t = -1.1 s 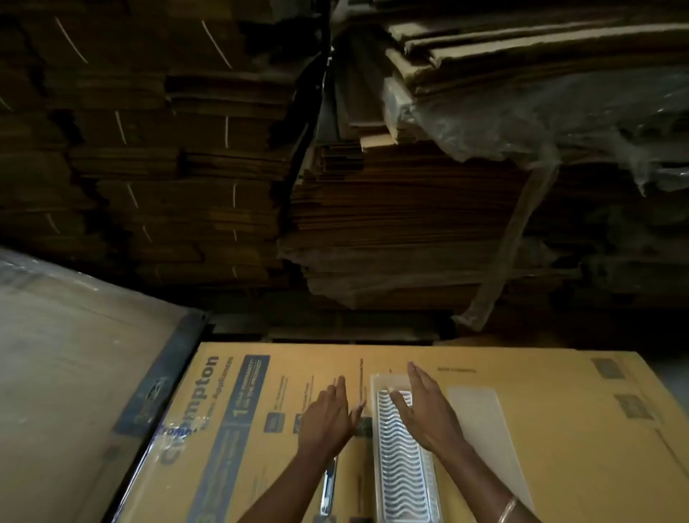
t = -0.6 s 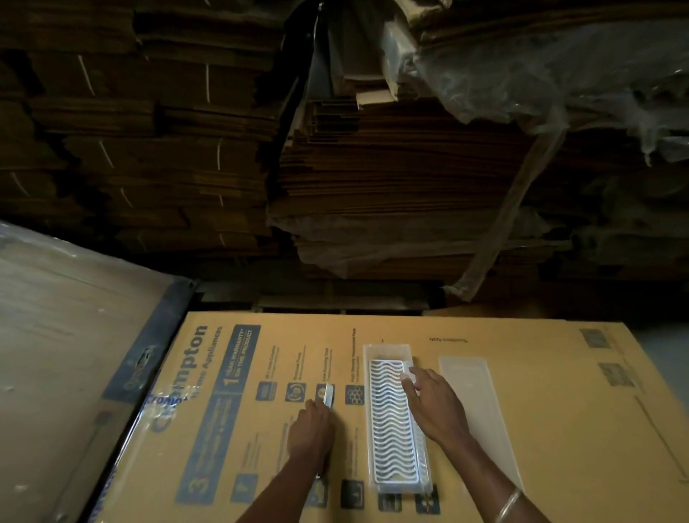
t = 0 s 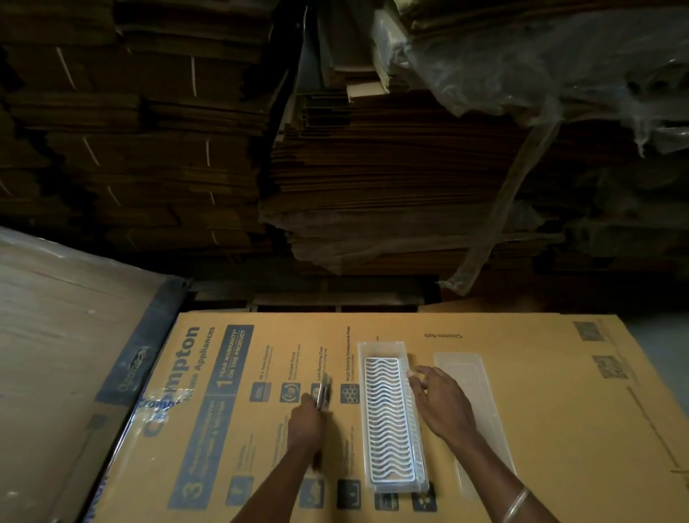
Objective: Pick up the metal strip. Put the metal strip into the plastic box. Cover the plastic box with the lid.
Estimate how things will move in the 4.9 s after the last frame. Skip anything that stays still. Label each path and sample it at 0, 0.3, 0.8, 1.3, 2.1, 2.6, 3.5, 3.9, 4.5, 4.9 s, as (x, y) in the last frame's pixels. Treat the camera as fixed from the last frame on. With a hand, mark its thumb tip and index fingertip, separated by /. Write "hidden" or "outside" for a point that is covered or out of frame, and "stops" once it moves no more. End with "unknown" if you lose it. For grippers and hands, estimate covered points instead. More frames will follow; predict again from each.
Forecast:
metal strip with black end: (321, 418) (328, 374) (349, 333) (354, 333) (382, 376) (389, 413) (389, 422) stops
translucent plastic lid: (474, 418) (474, 418) (474, 418) (474, 418) (474, 418) (474, 418) (474, 418) (477, 419) (447, 402) (398, 413)
left hand: (317, 412)/(315, 411) (331, 366)/(332, 368) (349, 326)/(361, 328) (357, 337)/(359, 311) (379, 365)/(382, 374) (383, 404)/(382, 400) (383, 392)/(379, 381) (378, 393)/(379, 385) (355, 397)/(352, 393) (360, 417)/(360, 419)
right hand: (411, 372)/(415, 368) (413, 368)/(417, 362) (412, 355)/(416, 351) (417, 353)/(416, 350) (434, 357)/(433, 356) (459, 369)/(455, 371) (462, 416)/(477, 413) (444, 432)/(481, 404) (414, 408)/(456, 374) (362, 416)/(405, 375)

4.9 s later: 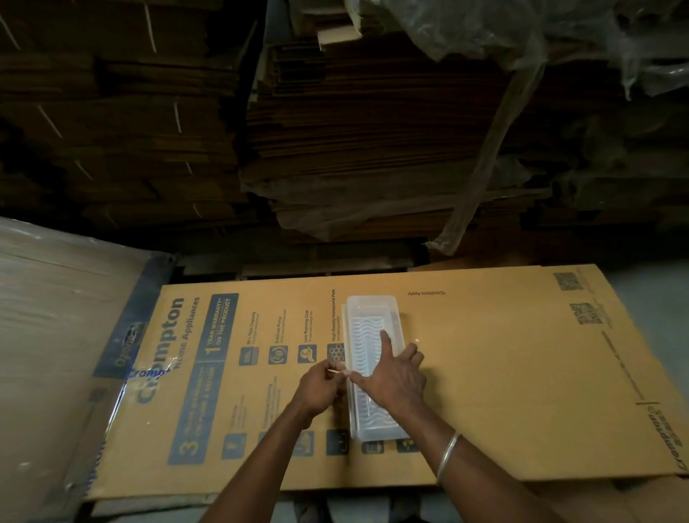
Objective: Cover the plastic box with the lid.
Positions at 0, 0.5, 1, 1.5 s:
left hand: (345, 372)/(345, 374) (356, 436)/(347, 399) (355, 395)/(346, 320) (348, 371)/(346, 302)
right hand: (346, 371)/(388, 330) (343, 377)/(378, 334) (386, 359)/(383, 301) (383, 355)/(381, 296)

